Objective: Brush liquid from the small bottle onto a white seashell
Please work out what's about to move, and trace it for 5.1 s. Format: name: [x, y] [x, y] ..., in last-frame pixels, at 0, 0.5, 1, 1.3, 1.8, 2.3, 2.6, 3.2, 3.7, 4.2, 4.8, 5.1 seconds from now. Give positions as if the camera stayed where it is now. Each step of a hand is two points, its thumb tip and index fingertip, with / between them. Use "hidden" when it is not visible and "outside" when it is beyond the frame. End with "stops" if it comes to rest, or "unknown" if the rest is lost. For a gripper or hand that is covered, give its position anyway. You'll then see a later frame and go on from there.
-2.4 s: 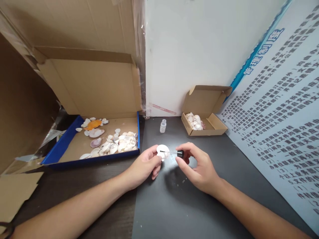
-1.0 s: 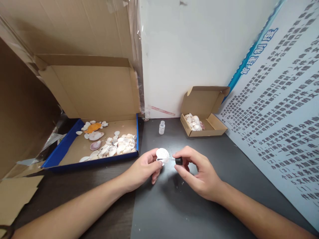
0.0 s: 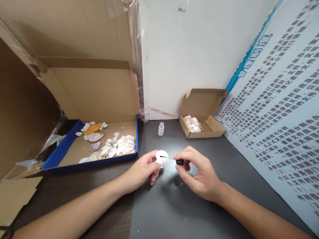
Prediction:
black-capped applicator brush: [178, 161] [177, 160] [181, 157] [180, 156] [180, 155] [180, 159] [182, 157] [181, 154] [181, 159] [180, 154] [180, 160] [181, 163]
right hand: [180, 166]/[174, 160] [179, 163]/[175, 158] [180, 162]/[176, 156] [180, 161]/[176, 155] [179, 161]/[176, 156] [178, 163]/[176, 158] [179, 162]/[178, 156] [179, 159]/[179, 154] [179, 162]/[178, 157] [178, 160]/[178, 155] [178, 165]/[178, 159] [178, 168]/[178, 162]

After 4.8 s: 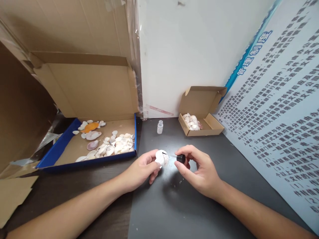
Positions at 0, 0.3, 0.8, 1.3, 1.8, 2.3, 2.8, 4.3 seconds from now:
black-capped applicator brush: [179, 158] [179, 161] [177, 158] [179, 152] [176, 158] [180, 151] [180, 152] [182, 161]
right hand: [177, 163]/[177, 157] [177, 166]/[177, 160] [176, 160]/[176, 155] [177, 159]/[176, 153] [176, 162]/[176, 154] [180, 158]/[179, 152] [182, 156]/[179, 152] [180, 163]/[182, 158]

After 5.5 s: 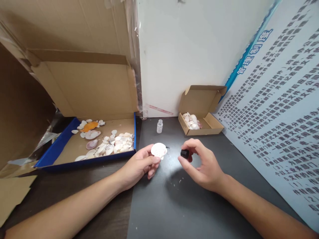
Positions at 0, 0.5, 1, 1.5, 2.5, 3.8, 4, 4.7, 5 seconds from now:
white seashell: [159, 150] [159, 150] [162, 155] [163, 158] [162, 159] stops
black-capped applicator brush: [183, 153] [180, 154] [182, 154] [180, 153] [178, 160] [183, 156] [184, 160] [183, 159] [183, 156]
left hand: [164, 159]/[161, 156] [163, 159]/[162, 156] [167, 164]/[163, 162] [167, 166]/[165, 165] [166, 166]/[166, 165] [167, 170]/[165, 172] [167, 168]/[165, 170] [167, 168]/[163, 167] [167, 168]/[163, 168]

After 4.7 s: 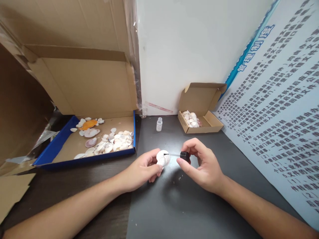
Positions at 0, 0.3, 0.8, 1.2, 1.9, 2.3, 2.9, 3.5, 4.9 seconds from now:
white seashell: [163, 158] [163, 158] [163, 159] [162, 159] [162, 160] [162, 160] [162, 161] [161, 156] [155, 147]
black-capped applicator brush: [182, 156] [183, 153] [180, 155] [181, 152] [184, 155] [185, 152] [182, 159] [182, 150] [177, 150]
left hand: [167, 166]/[163, 165] [167, 166]/[162, 165] [167, 168]/[163, 166] [166, 170]/[162, 168] [168, 171]/[163, 168] [167, 172]/[162, 169] [165, 173]/[162, 169] [164, 166]/[163, 162] [161, 154]/[155, 154]
right hand: [177, 160]/[183, 155] [178, 158]/[184, 153] [176, 158]/[183, 154] [177, 155]/[184, 151] [179, 159]/[187, 155] [179, 154]/[187, 152] [177, 161]/[186, 158] [178, 154]/[184, 150] [177, 155]/[179, 153]

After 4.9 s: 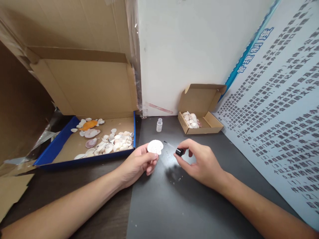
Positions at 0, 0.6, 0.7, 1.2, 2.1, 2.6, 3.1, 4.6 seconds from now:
white seashell: [156, 147] [156, 147] [156, 147] [159, 149] [160, 153] stops
black-capped applicator brush: [177, 151] [179, 155] [183, 151] [179, 159] [181, 160] [181, 150] [178, 158] [181, 153]
left hand: [161, 155]/[156, 155] [162, 155]/[156, 155] [162, 155]/[157, 156] [164, 159]/[161, 156] [167, 161]/[165, 157] [166, 163]/[165, 158] stops
right hand: [178, 156]/[179, 154] [178, 158]/[183, 157] [178, 156]/[184, 155] [178, 159]/[184, 157] [178, 161]/[184, 159] [179, 156]/[183, 153] [178, 160]/[178, 155] [176, 155]/[182, 153]

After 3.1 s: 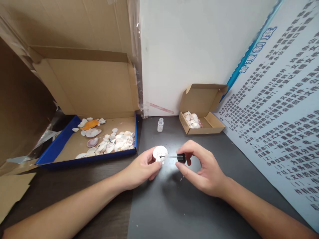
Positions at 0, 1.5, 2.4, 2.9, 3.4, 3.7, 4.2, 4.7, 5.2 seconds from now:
black-capped applicator brush: [179, 157] [182, 153] [186, 154] [185, 150] [181, 156] [181, 152] [180, 149] [182, 153] [182, 148]
right hand: [179, 160]/[179, 154] [178, 155]/[183, 153] [179, 148]/[186, 154] [180, 150]/[187, 153] [178, 160]/[182, 154] [180, 157]/[180, 154] [181, 155]/[181, 152] [182, 158]/[182, 154] [182, 152]/[182, 149]

